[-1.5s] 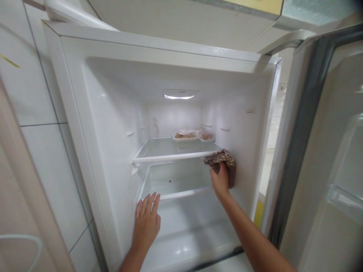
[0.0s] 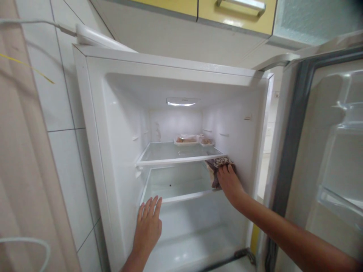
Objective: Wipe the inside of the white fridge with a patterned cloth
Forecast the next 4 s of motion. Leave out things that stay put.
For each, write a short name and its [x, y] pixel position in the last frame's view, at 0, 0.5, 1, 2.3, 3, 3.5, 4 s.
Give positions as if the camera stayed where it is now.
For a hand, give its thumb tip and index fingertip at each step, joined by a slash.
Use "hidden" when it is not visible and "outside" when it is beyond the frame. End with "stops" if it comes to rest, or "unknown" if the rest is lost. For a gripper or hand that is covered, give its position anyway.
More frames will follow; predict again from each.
brown patterned cloth: [220, 169] [216, 164] [212, 163] hidden [205, 175] [215, 161] [157, 156]
left hand: [155, 216]/[162, 199] [156, 216]/[162, 199] [155, 216]/[162, 200] [155, 215]/[163, 198] [157, 215]/[163, 198] [158, 176]/[157, 161] [151, 176]/[156, 161]
right hand: [219, 178]/[211, 171] [204, 165]/[203, 161] [206, 169]/[204, 163] unknown

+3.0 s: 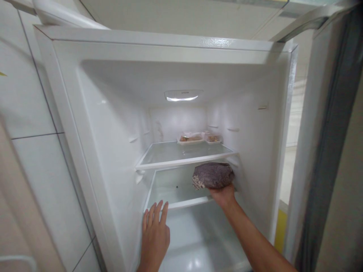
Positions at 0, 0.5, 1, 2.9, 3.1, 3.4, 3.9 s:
brown patterned cloth: [213, 176] [224, 160] [158, 158] hidden hidden [237, 137] [230, 127]
left hand: [162, 223]/[168, 204] [160, 181]/[158, 164] [153, 181]/[157, 164] stops
right hand: [223, 171]/[208, 167] [223, 153]/[212, 149] [157, 157]/[150, 155] unknown

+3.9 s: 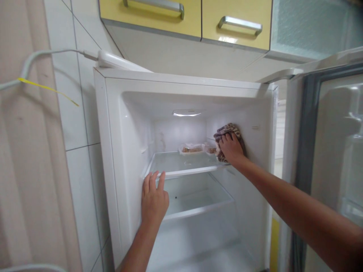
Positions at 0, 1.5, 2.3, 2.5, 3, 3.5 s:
brown patterned cloth: [229, 141] [164, 161] [163, 167] [181, 172] [210, 168] [162, 164]
right hand: [221, 146]/[215, 145] [161, 162]/[160, 155] [160, 170]/[160, 162] [181, 171]/[180, 165] [205, 167]/[201, 158] [158, 162]/[157, 156]

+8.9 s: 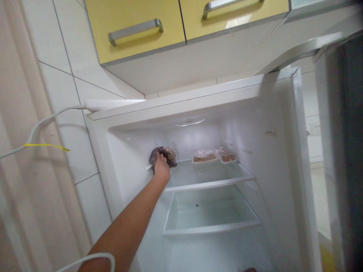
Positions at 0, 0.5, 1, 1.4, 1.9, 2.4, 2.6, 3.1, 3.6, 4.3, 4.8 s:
brown patterned cloth: [162, 158] [169, 154] [164, 158] [153, 165] [157, 151] [168, 153] [168, 152] [158, 162] [148, 140] [166, 151] [163, 157]
left hand: [170, 170]/[171, 167] [177, 164]/[176, 159] [169, 171]/[168, 170] [158, 181]/[157, 174] [164, 162]/[161, 160] [171, 161]/[171, 159] [172, 160]/[173, 157] [163, 169]/[163, 170] [155, 146]/[155, 148] [171, 156]/[171, 157] [168, 161]/[168, 162]

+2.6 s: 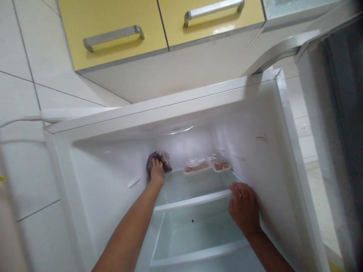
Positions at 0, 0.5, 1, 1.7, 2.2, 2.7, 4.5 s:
brown patterned cloth: [159, 162] [144, 176] [131, 153] [156, 162] [151, 170] [127, 202] [165, 151]
left hand: [163, 172]/[164, 168] [149, 185]/[150, 185] [139, 159]/[140, 161] [161, 168]/[162, 168] [157, 175]/[158, 175] [130, 215]/[139, 203] [180, 151]/[174, 142]

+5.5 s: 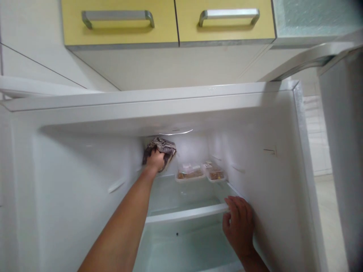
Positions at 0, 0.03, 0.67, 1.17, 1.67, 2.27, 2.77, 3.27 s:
brown patterned cloth: [159, 153] [159, 153] [159, 168] [154, 178] [141, 150] [138, 143] [178, 140] [218, 166]
left hand: [166, 159]/[167, 154] [165, 160]/[166, 155] [170, 177]/[167, 172] [165, 187]/[163, 182] [125, 150]/[131, 145] [127, 129]/[135, 120] [171, 135]/[176, 131] unknown
right hand: [231, 211]/[225, 200] [231, 211]/[225, 200] [231, 212]/[225, 200] [230, 213]/[224, 200] [229, 213]/[223, 200] [230, 213]/[224, 200] [232, 217]/[224, 199] [228, 170]/[220, 160]

